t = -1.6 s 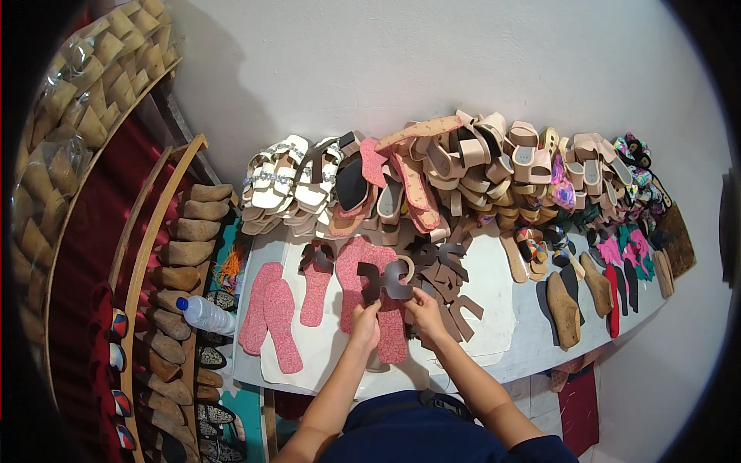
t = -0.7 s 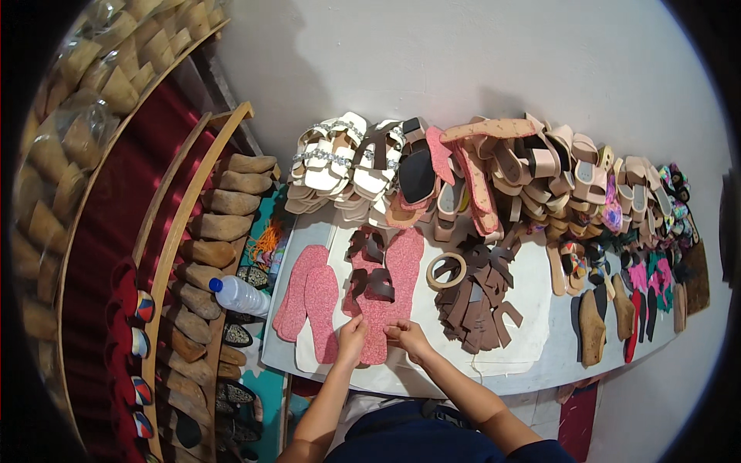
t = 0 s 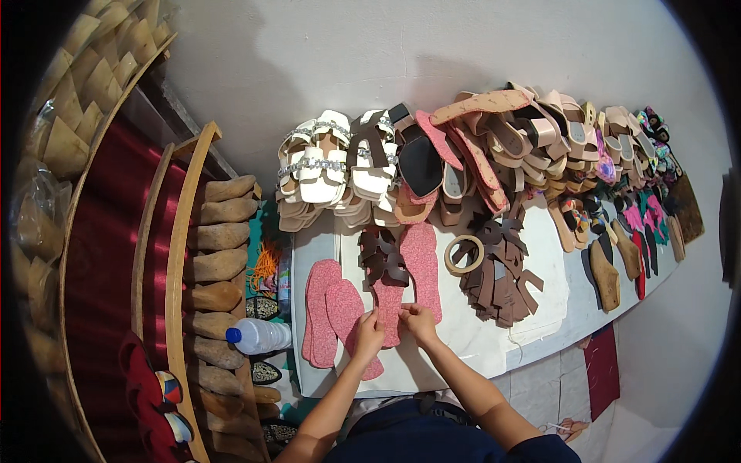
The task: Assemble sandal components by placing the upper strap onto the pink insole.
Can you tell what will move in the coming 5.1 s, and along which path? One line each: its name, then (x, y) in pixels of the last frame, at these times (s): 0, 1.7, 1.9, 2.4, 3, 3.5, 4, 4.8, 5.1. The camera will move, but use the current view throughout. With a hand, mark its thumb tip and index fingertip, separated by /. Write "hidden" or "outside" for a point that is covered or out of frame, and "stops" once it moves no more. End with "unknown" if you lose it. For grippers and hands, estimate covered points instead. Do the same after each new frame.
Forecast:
pink insole: (423, 270) (469, 281) (470, 283) (466, 294) (476, 291) (475, 294) (486, 301) (492, 301) (497, 298)
brown H-shaped strap: (519, 289) (519, 289) (519, 289) (519, 289) (522, 280) (511, 266) (501, 262) (500, 271) (502, 275)
left hand: (378, 322)/(376, 307) (437, 296)/(433, 294) (447, 293)/(433, 289) (450, 289)/(474, 296) (461, 292)/(481, 295) (459, 293)/(480, 293) (476, 304)/(483, 291) (480, 305)/(486, 290) (501, 315)/(495, 291)
right hand: (401, 310)/(399, 307) (476, 301)/(470, 288) (469, 315)/(471, 298) (505, 285)/(510, 271) (509, 271)/(510, 262) (524, 260)/(516, 256) (519, 263)/(511, 257) (519, 268)/(514, 260) (522, 276)/(522, 274)

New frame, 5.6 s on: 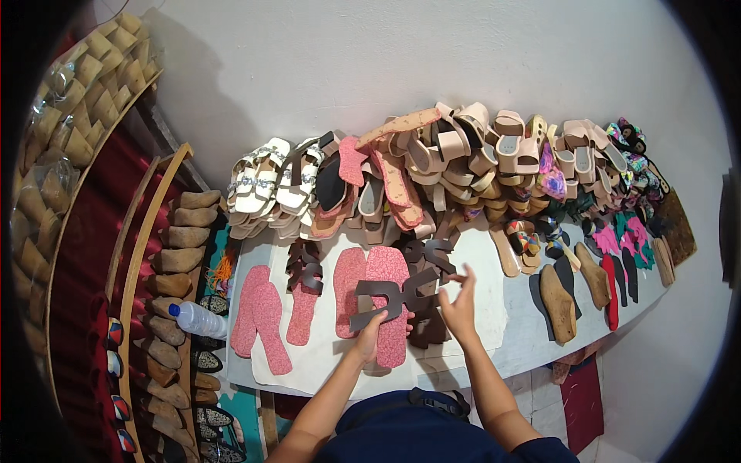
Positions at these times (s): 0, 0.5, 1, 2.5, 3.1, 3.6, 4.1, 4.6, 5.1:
brown H-shaped strap: (399, 297) (389, 297) (391, 286) (386, 290) (390, 294) (390, 295) (390, 296) (394, 301) (377, 291)
left hand: (386, 310)/(405, 309) (380, 311)/(398, 311) (387, 316)/(390, 301) (369, 299)/(387, 295) (378, 304)/(394, 300) (378, 302)/(393, 299) (378, 303)/(389, 298) (379, 306)/(386, 299) (363, 299)/(380, 295)
right hand: (444, 290)/(470, 268) (409, 313)/(411, 293) (409, 305)/(411, 285) (407, 308)/(408, 290) (431, 292)/(426, 274) (424, 293)/(423, 277) (419, 294)/(419, 276) (419, 296)/(421, 277) (426, 297)/(424, 279)

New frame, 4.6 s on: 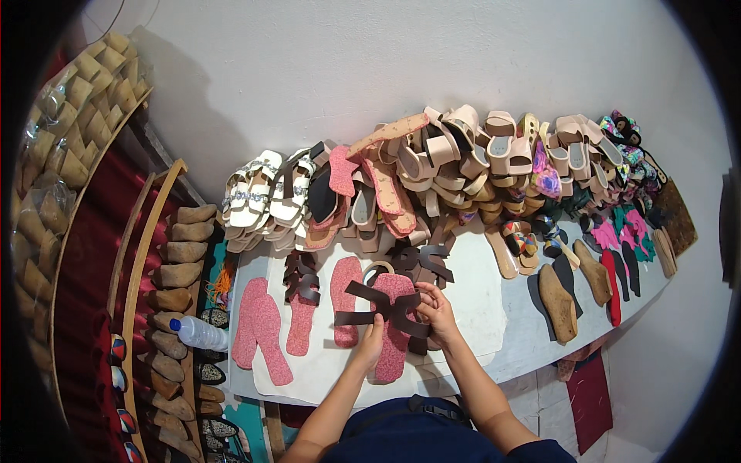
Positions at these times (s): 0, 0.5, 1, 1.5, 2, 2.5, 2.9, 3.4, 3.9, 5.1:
pink insole: (393, 328) (382, 320) (386, 319) (392, 319) (396, 317) (398, 316) (408, 313) (401, 318) (395, 328) (404, 328)
brown H-shaped strap: (390, 309) (373, 300) (376, 295) (380, 293) (384, 295) (389, 296) (405, 294) (396, 301) (388, 310) (417, 309)
left hand: (376, 314)/(384, 307) (360, 308)/(377, 303) (360, 306)/(381, 301) (368, 304)/(384, 300) (375, 302)/(382, 295) (379, 304)/(387, 297) (384, 306)/(393, 304) (401, 324)/(404, 317) (400, 327)/(400, 316) (408, 322)/(411, 310)
right hand: (414, 303)/(416, 284) (422, 304)/(420, 287) (418, 312)/(414, 294) (413, 310)/(414, 292) (413, 308)/(419, 292) (415, 311)/(412, 303) (425, 310)/(422, 303) (419, 310)/(415, 304) (413, 326)/(416, 307) (432, 301)/(425, 283)

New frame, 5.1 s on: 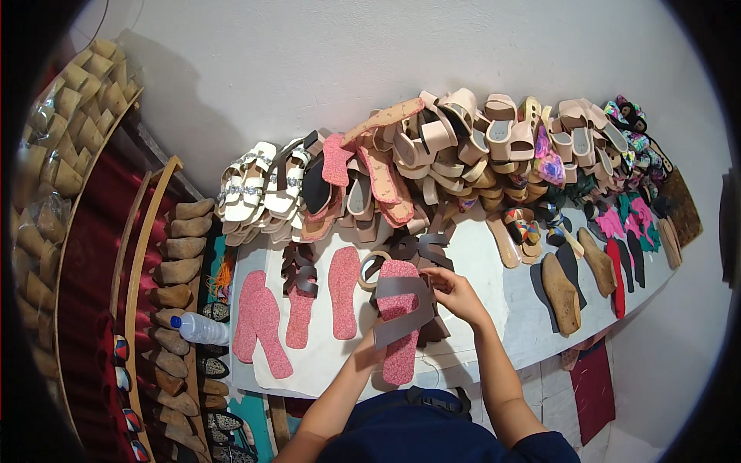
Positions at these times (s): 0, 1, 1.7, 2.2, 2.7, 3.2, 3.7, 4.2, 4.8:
pink insole: (401, 321) (405, 324) (401, 320) (399, 315) (399, 312) (424, 294) (431, 295) (414, 305) (411, 304)
brown H-shaped strap: (415, 301) (407, 296) (417, 302) (412, 286) (399, 286) (463, 263) (412, 280) (408, 276) (411, 274)
left hand: (404, 315)/(409, 303) (410, 320)/(414, 314) (407, 312)/(411, 305) (404, 309)/(408, 302) (401, 311)/(407, 303) (372, 306)/(374, 288) (377, 303)/(373, 290) (369, 295)/(358, 282) (390, 307)/(382, 289)
right hand: (430, 293)/(423, 274) (428, 297)/(418, 285) (435, 289)/(420, 281) (416, 316)/(421, 291) (416, 311)/(423, 286) (436, 303)/(437, 299) (444, 299)/(447, 284) (433, 303)/(429, 290) (428, 303)/(425, 292)

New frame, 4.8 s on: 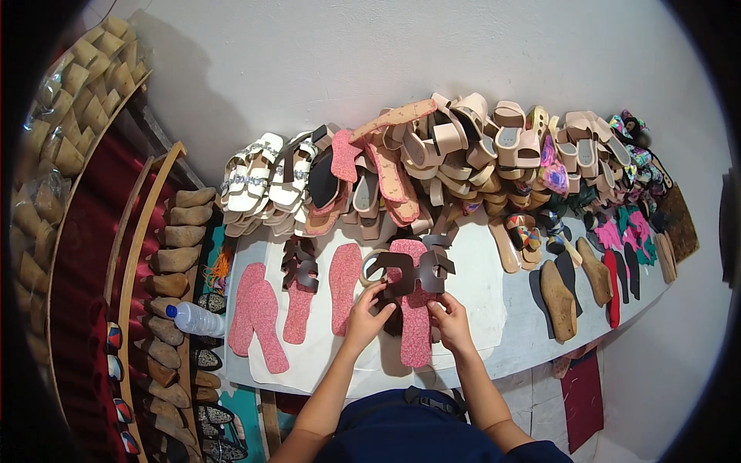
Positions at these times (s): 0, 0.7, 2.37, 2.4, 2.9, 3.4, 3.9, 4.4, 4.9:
pink insole: (413, 303) (405, 306) (405, 307) (405, 307) (403, 309) (405, 306) (401, 307) (398, 309) (404, 283)
brown H-shaped strap: (415, 273) (399, 277) (402, 279) (402, 279) (400, 281) (405, 281) (398, 280) (391, 285) (396, 257)
left hand: (392, 306)/(385, 287) (382, 301)/(380, 283) (391, 307)/(389, 293) (388, 307)/(387, 293) (383, 307)/(383, 295) (392, 309)/(392, 298) (390, 311)/(386, 293) (363, 284)/(363, 266) (370, 254)/(370, 243)
right hand: (430, 303)/(427, 292) (422, 304)/(420, 291) (420, 306)/(418, 296) (421, 306)/(419, 296) (420, 306)/(417, 298) (420, 307)/(418, 298) (417, 308)/(413, 296) (416, 307)/(412, 294) (420, 279)/(416, 267)

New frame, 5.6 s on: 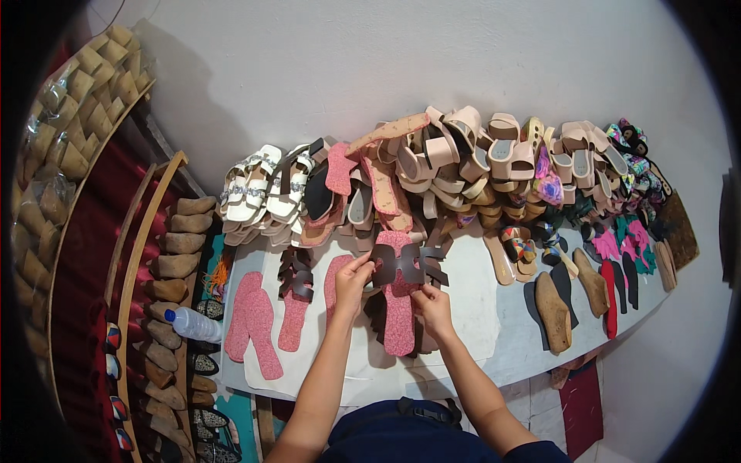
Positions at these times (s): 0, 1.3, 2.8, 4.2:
pink insole: (397, 292) (396, 310) (399, 312) (391, 316)
brown H-shaped strap: (397, 265) (389, 289) (393, 287) (386, 292)
left hand: (371, 263)/(374, 256) (366, 287)/(364, 271) (367, 290)/(366, 273) (368, 293)/(365, 270)
right hand: (413, 291)/(408, 286) (413, 308)/(408, 299) (414, 308)/(409, 301) (406, 313)/(400, 307)

